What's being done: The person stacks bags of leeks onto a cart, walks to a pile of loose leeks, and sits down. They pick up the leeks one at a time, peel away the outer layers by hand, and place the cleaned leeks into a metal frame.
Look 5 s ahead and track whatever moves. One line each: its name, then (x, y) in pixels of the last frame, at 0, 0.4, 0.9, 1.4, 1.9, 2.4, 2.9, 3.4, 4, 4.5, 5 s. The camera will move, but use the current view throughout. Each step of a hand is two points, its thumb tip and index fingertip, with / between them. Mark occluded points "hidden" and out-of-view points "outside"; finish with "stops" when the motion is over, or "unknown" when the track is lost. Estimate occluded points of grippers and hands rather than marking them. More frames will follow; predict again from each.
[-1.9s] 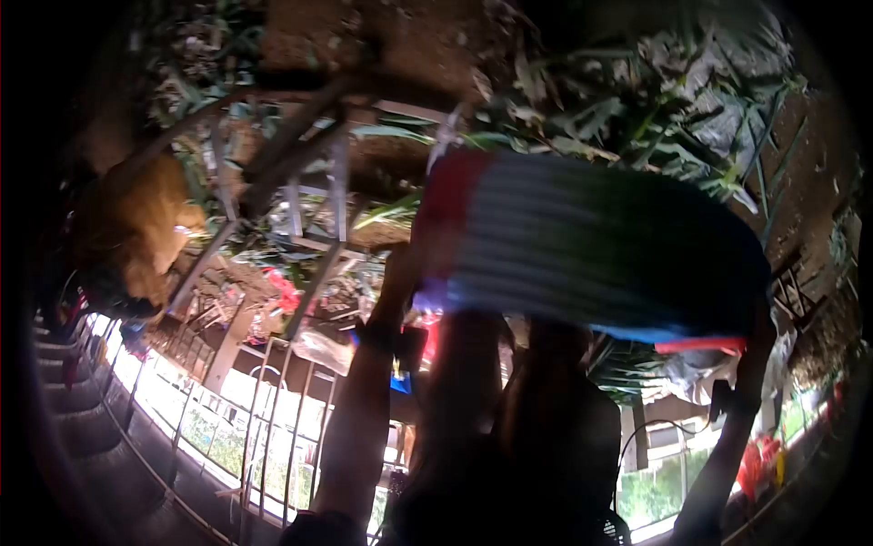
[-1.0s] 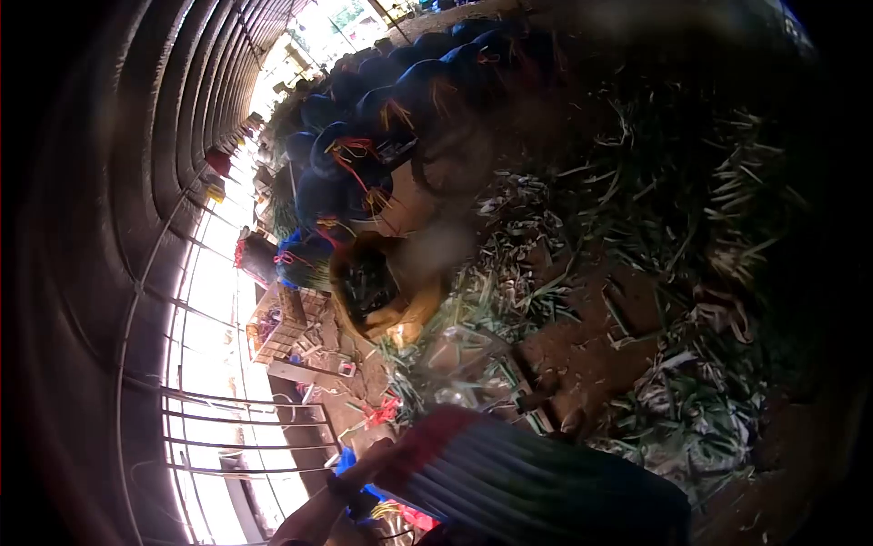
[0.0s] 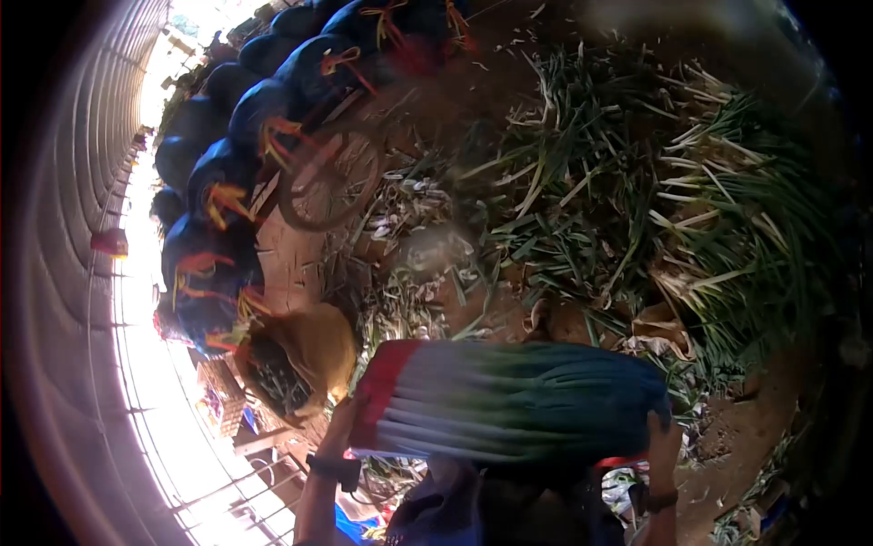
blue and red bag of leeks: (510, 401) (505, 295) (442, 87) outside outside outside (352, 4) outside outside hidden hidden
left hand: (365, 393)/(370, 396) (355, 286)/(363, 309) (335, 52)/(333, 68) outside outside/(334, 5) outside (327, 7)/(318, 18) (351, 35)/(357, 39) (460, 258)/(456, 257) (468, 192)/(479, 197) (585, 304)/(576, 304)
right hand: (650, 410)/(655, 416) (653, 264)/(660, 267) (610, 74)/(622, 92) outside outside outside outside outside (418, 64)/(408, 66) (473, 155)/(475, 166) (446, 221)/(453, 214)

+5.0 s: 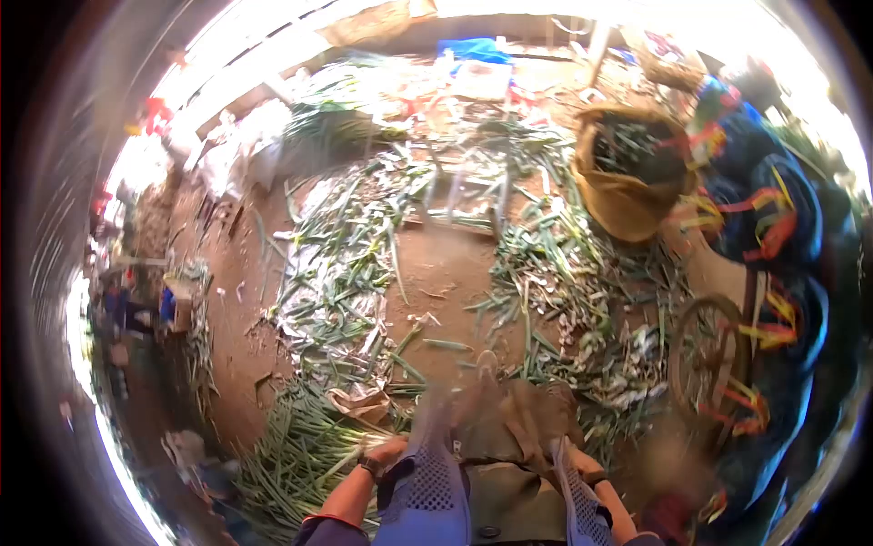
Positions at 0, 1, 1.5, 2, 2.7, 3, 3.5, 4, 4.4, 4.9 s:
metal frame: (464, 201) (464, 201) (464, 201) (464, 201) (464, 201) (464, 201) (464, 201) (460, 200) (449, 187) (453, 185)
metal end plate with rails: hidden hidden hidden hidden (327, 133) (327, 133) (327, 133) (344, 120) (343, 110) (344, 120)
left hand: (413, 444)/(421, 437) (507, 271)/(520, 276) (514, 126)/(518, 138) (528, 87)/(535, 96) (468, 77)/(477, 78) (458, 79)/(466, 80) (450, 121)/(455, 125) (438, 160)/(446, 156) (429, 145)/(434, 142) (430, 145)/(437, 141)
right hand: (555, 439)/(559, 437) (637, 282)/(639, 290) (624, 165)/(628, 172) (582, 87)/(587, 91) (494, 72)/(499, 71) (461, 57)/(466, 56) (402, 59)/(402, 60) (357, 117)/(357, 120) (355, 99)/(358, 99) (353, 109)/(354, 108)

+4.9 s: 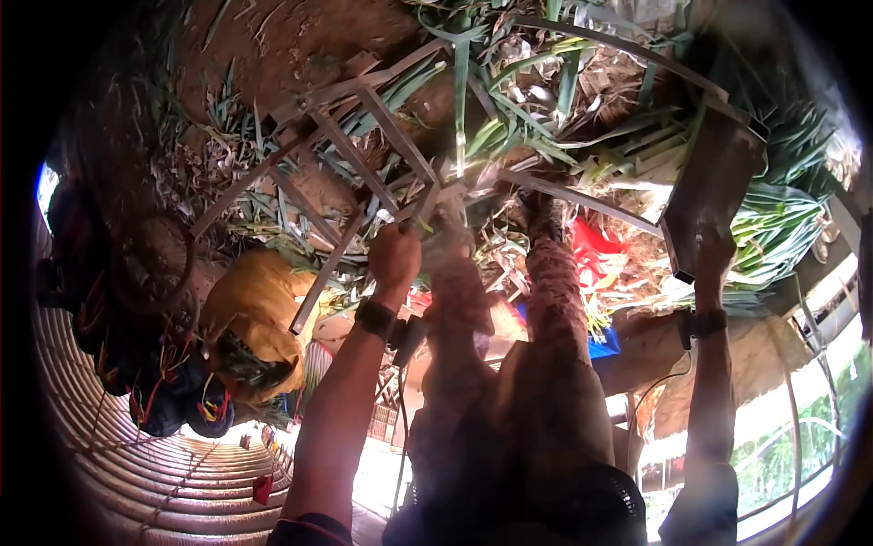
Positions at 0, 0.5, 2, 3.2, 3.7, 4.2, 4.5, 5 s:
metal frame: (348, 167) (346, 167) (346, 168) (333, 170) (362, 153) (357, 121) (354, 84) (354, 84)
metal end plate with rails: (709, 184) (676, 145) (533, 102) (547, 111) stops
red plastic bags: (595, 254) (595, 254) (595, 254) (595, 254) (619, 289) (591, 311) (556, 328) (569, 320)
left hand: (406, 220)/(409, 234) (403, 223)/(407, 234) (412, 217)/(406, 230) (391, 222)/(381, 226) (416, 227)/(409, 209) (389, 190)/(391, 177) (391, 148)/(392, 143) (499, 332)/(517, 314)
right hand: (707, 217)/(705, 218) (678, 178)/(682, 178) (587, 190)/(585, 177) (536, 262)/(542, 259) (579, 271)/(590, 259) (565, 319)/(570, 315) (541, 340)/(556, 329) (594, 329)/(598, 326)

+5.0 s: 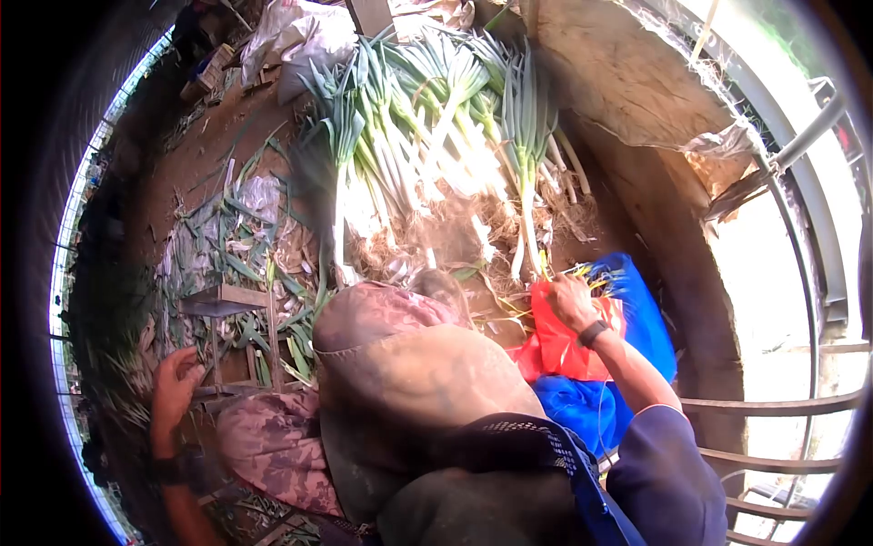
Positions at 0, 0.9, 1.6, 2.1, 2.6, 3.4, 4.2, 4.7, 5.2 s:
pair of leeks: (528, 184) (531, 170) (322, 176) (325, 258) (329, 256) (332, 228) (333, 243) (323, 249) (324, 258)
thick leek: (443, 126) (443, 126) (443, 126) (443, 126) (443, 126) (420, 147) (372, 208) stops
outer leek leaf: hidden hidden hidden hidden hidden hidden (389, 137) (354, 180) (402, 208)
left hand: (197, 367)/(191, 347) (375, 310)/(375, 299) (355, 244)/(364, 249) (358, 300)/(359, 304) (368, 302)/(368, 305) (381, 284)/(380, 284) (387, 309)/(387, 306) (375, 303)/(379, 300) (361, 312)/(365, 308)
right hand: (550, 295)/(552, 287) (522, 234)/(519, 233) (363, 278)/(364, 268) (462, 182)/(464, 181) (528, 161)/(531, 161) (409, 208)/(417, 207) (381, 205)/(385, 207) (388, 245)/(390, 246) (438, 289)/(447, 271)

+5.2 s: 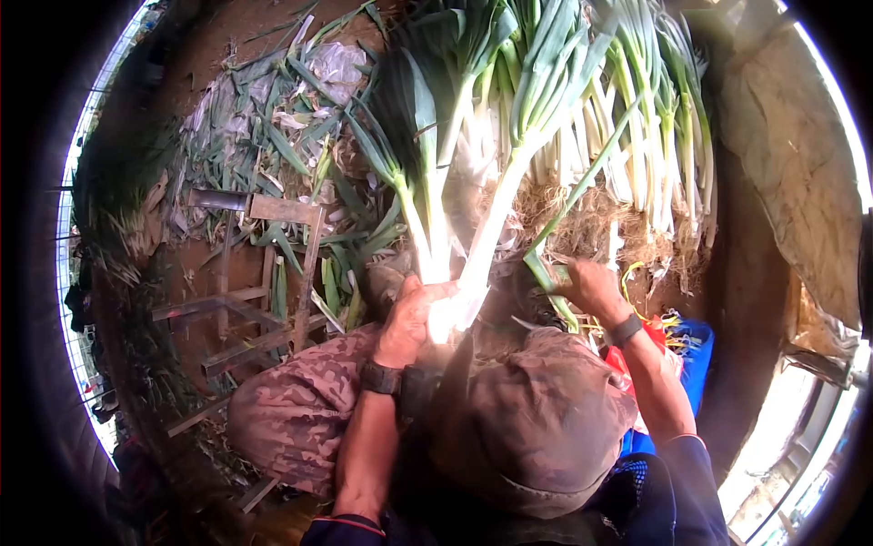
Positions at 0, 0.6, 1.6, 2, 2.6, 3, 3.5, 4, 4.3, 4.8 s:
pair of leeks: (420, 198) (418, 202) (401, 229) (399, 231) (364, 255) (94, 444) hidden (154, 520) (118, 491) (123, 492)
thick leek: (518, 164) (519, 168) (503, 223) (500, 227) (445, 261) (102, 393) outside outside (240, 490) (386, 328)
outer leek leaf: (573, 198) (578, 177) (578, 177) (578, 177) hidden hidden hidden hidden hidden hidden
left hand: (446, 288)/(451, 282) (444, 293)/(449, 283) (437, 331)/(443, 329) (432, 324)/(439, 325) (387, 339)/(390, 321) unknown
right hand: (553, 300)/(566, 278) (565, 217)/(560, 212) (486, 267)/(479, 260) (476, 237)/(482, 237) (481, 292)/(407, 214) (125, 465)/(61, 360) unknown

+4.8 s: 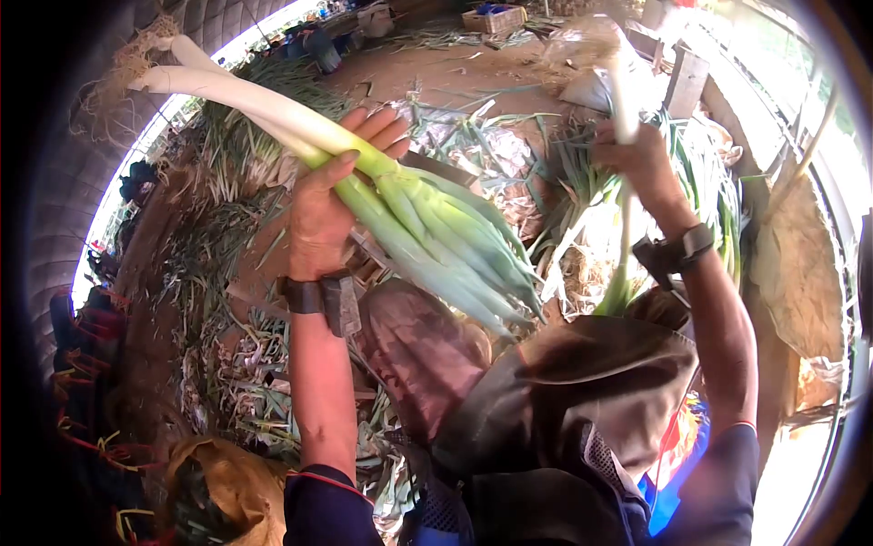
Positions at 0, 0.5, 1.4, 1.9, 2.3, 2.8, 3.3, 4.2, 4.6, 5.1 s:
pair of leeks: (348, 164) (533, 194) (491, 227) (614, 219) (613, 261) (628, 285) (490, 160) (139, 222) (304, 267) (369, 247)
thick leek: (628, 198) (572, 214) (674, 221) (645, 225) (644, 260) (653, 257) (499, 161) (146, 221) (308, 272) (373, 251)
left hand: (354, 150)/(368, 104) (553, 214)/(551, 189) (507, 238)/(504, 233) (631, 256)/(625, 237) (612, 311)/(631, 238) (647, 339)/(649, 272) (526, 136)/(477, 112) (151, 191)/(127, 175) (304, 268)/(299, 250) (387, 250)/(388, 215)
right hand: (593, 146)/(595, 135) (548, 133)/(538, 119) (708, 103)/(684, 71) (653, 120)/(618, 106) (658, 151)/(596, 121) (695, 169)/(608, 143) (531, 279)/(513, 243) (515, 259)/(486, 218) (527, 204)/(528, 193) (528, 219)/(530, 207)

